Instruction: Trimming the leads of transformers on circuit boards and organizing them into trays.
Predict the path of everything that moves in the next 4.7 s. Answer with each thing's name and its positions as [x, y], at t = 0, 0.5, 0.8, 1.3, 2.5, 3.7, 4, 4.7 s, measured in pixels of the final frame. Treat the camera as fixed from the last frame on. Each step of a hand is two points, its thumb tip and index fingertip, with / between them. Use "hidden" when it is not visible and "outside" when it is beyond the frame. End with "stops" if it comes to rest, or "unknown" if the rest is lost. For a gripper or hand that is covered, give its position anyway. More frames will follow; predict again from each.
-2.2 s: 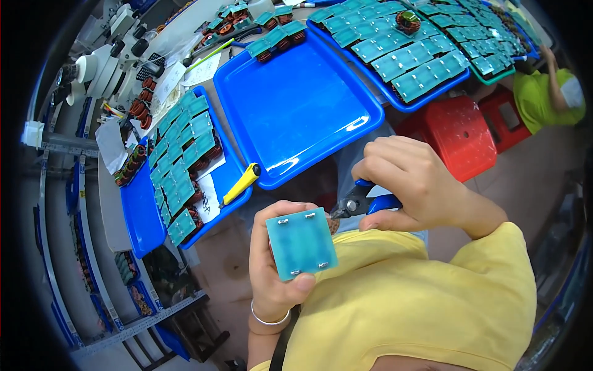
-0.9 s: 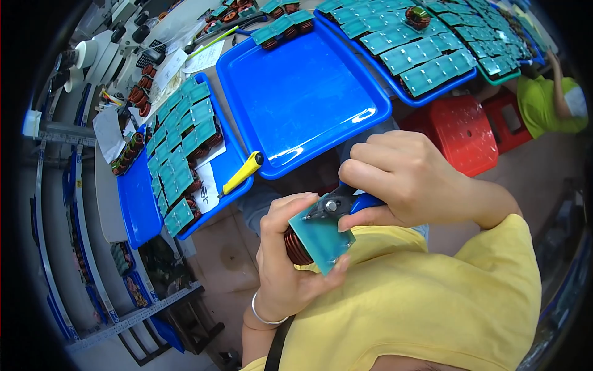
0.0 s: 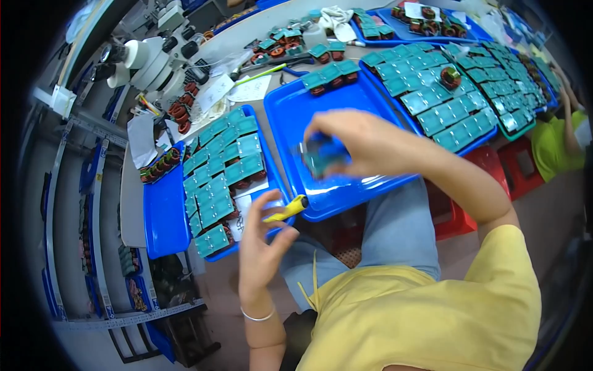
blue-handled flush cutters: [315, 148] [288, 79] [288, 80] [330, 156] [404, 205] [383, 249] stops
green circuit board with copper coil: [324, 161] [304, 89] [297, 90] stops
green circuit board with copper coil: [252, 165] [252, 165] [255, 166] [298, 211] [332, 232] [328, 248] [330, 249] [344, 245]
left hand: [296, 230]/[277, 195] [259, 178]/[239, 160] [266, 177]/[244, 159] [298, 230]/[297, 179] [347, 263]/[308, 206] [370, 269]/[308, 223] [372, 270]/[311, 225] [377, 265]/[323, 222]
right hand: [332, 173]/[313, 142] [301, 90]/[291, 77] [302, 92]/[292, 74] [319, 203]/[323, 166] [348, 261]/[374, 202] [382, 268]/[396, 227] [383, 272]/[399, 227] [386, 271]/[403, 236]

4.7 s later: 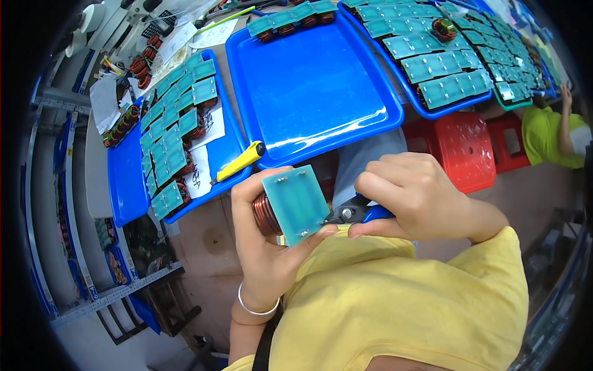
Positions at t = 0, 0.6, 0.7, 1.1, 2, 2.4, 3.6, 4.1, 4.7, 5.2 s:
blue-handled flush cutters: [356, 212] [351, 227] [350, 228] [351, 228] [356, 200] [351, 204] [311, 169] [236, 22] [232, 53] [285, 116]
green circuit board with copper coil: [296, 205] [302, 213] [302, 213] [306, 213] [317, 230] [323, 232] [279, 202] [240, 34] stops
green circuit board with copper coil: [173, 196] [173, 196] [173, 196] [173, 196] [173, 196] [173, 196] [173, 196] [173, 196] [172, 197] [233, 161]
left hand: [340, 232]/[272, 174] [341, 252]/[279, 179] [342, 251]/[279, 181] [344, 253]/[286, 183] [350, 266]/[300, 194] [353, 263]/[313, 197] [237, 215]/[292, 174] [181, 197]/[153, 192] [187, 203]/[163, 192] [241, 198]/[205, 144]
right hand: [353, 238]/[376, 196] [351, 243]/[366, 201] [351, 243]/[367, 203] [346, 256]/[370, 205] [351, 226]/[374, 177] [347, 231]/[372, 180] [313, 225]/[290, 166] [243, 43]/[235, 24] [235, 73]/[231, 56] [266, 161]/[253, 145]

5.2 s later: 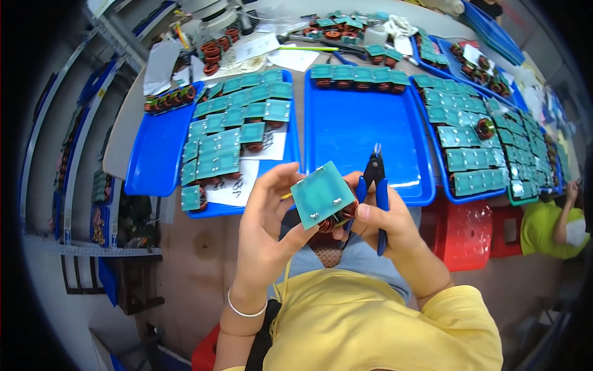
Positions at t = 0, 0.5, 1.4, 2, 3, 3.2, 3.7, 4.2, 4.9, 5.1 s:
blue-handled flush cutters: [375, 176] [413, 205] [434, 219] [397, 220] [399, 239] [397, 237] [405, 251] [413, 254] [380, 265] [384, 270]
green circuit board with copper coil: [322, 196] [363, 214] [349, 204] [346, 233] [357, 265] [356, 262] [352, 256] stops
left hand: [327, 230]/[300, 170] [352, 237]/[328, 193] [351, 230]/[344, 189] [374, 265]/[346, 205] [388, 294]/[361, 229] [379, 284]/[364, 227] [377, 283]/[354, 221] [362, 283]/[362, 224] [374, 283]/[343, 216] [377, 288]/[346, 219]
right hand: [356, 207]/[332, 186] [391, 241]/[377, 211] [395, 237]/[402, 209] [390, 245]/[406, 205] [393, 259]/[416, 216] [392, 257]/[415, 220] [397, 268]/[418, 234] [398, 275]/[414, 234] [378, 289]/[400, 246] [382, 293]/[403, 250]

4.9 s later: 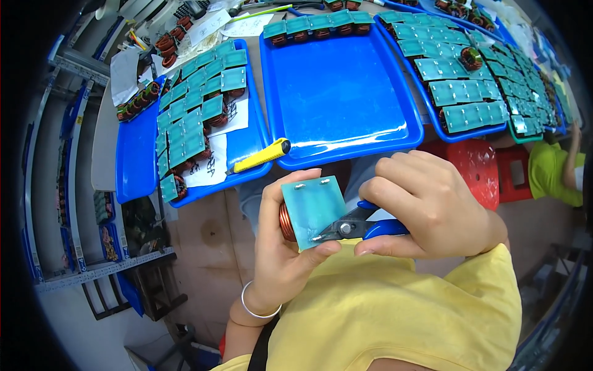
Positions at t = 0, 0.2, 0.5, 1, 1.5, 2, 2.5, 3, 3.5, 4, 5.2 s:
blue-handled flush cutters: [357, 225] [363, 231] [368, 233] [412, 176] [336, 208] [374, 21] [372, 13] [349, 58] [333, 50] [330, 120] [340, 138]
green circuit board with copper coil: [313, 212] [317, 215] [322, 215] [319, 221] [315, 214] [369, 31] stops
green circuit board with copper coil: [170, 188] [170, 188] [170, 188] [170, 188] [170, 188] [170, 188] [173, 187] [175, 190] [192, 187] [189, 187] [287, 205]
left hand: [348, 248]/[303, 172] [353, 255]/[305, 175] [361, 256]/[313, 176] [322, 262]/[313, 166] [314, 233]/[306, 156] [198, 172]/[181, 151] [189, 188]/[163, 189] [188, 188]/[170, 186] [206, 187]/[187, 182] [203, 186]/[184, 177] [290, 228]/[264, 163]
right hand: [360, 254]/[378, 199] [365, 259]/[383, 203] [367, 261]/[389, 205] [375, 233]/[382, 173] [353, 228]/[330, 184] [372, 44]/[374, 22] [380, 41]/[373, 12] [355, 70]/[349, 48] [338, 60]/[348, 47] [340, 129]/[330, 105] [314, 201]/[292, 146]

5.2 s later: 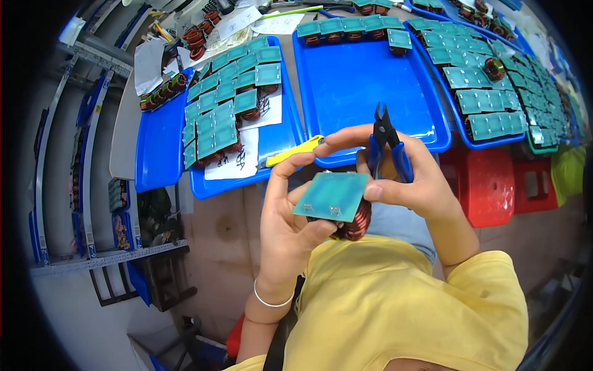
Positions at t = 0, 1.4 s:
blue-handled flush cutters: [385, 137] [442, 157]
green circuit board with copper coil: [332, 198] [337, 182]
left hand: [334, 219]/[304, 157] [327, 216]/[346, 158]
right hand: [359, 195]/[337, 142] [426, 183]/[412, 151]

